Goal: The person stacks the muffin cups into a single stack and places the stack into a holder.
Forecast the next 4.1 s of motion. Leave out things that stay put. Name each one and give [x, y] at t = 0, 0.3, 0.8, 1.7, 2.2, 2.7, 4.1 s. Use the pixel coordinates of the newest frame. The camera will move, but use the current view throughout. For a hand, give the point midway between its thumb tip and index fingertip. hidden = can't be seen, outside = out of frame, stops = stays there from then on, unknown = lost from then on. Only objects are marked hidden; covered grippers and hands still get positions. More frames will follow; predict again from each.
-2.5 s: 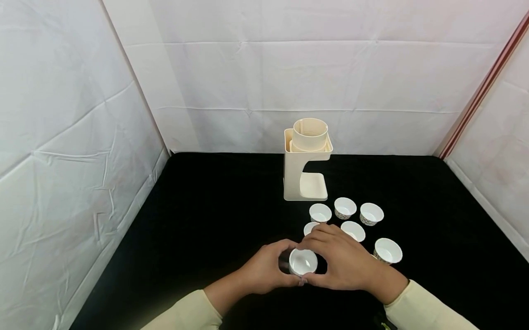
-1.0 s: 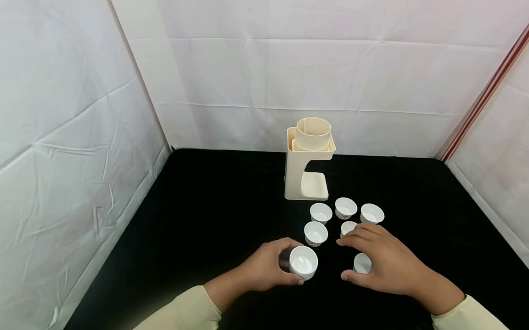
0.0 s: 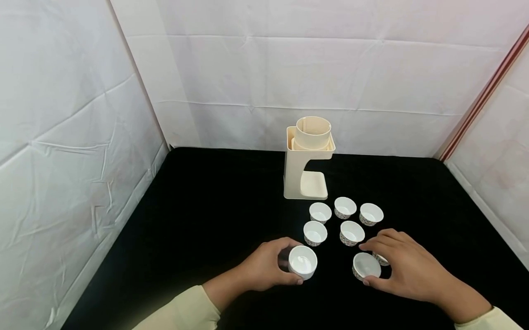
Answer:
white muffin cup: [366, 267] [366, 267] [367, 267] [364, 261] [358, 256] [348, 251] [318, 250]
right hand: [352, 259] [352, 261] [352, 262] [351, 255] [345, 250] [335, 247] [307, 245]

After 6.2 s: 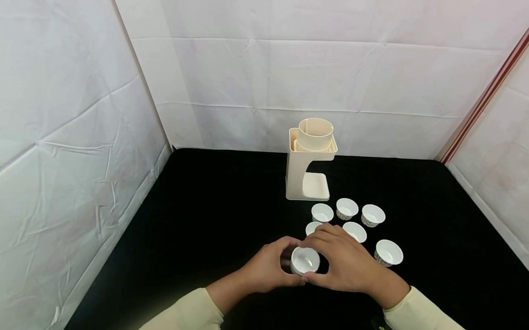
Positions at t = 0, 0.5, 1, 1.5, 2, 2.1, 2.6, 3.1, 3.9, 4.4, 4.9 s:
right hand: [295, 257] [295, 255] [300, 254] [317, 251] [336, 249] [339, 249] [352, 249] [363, 249] [374, 246] stops

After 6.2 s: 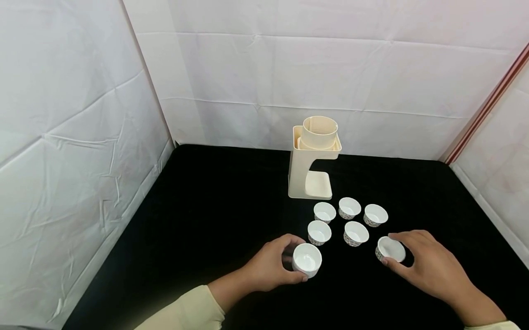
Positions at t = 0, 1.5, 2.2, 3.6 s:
white muffin cup: [390, 250] [368, 246] [352, 244] [326, 245]
right hand: [374, 244] [353, 241] [339, 239] [314, 241]

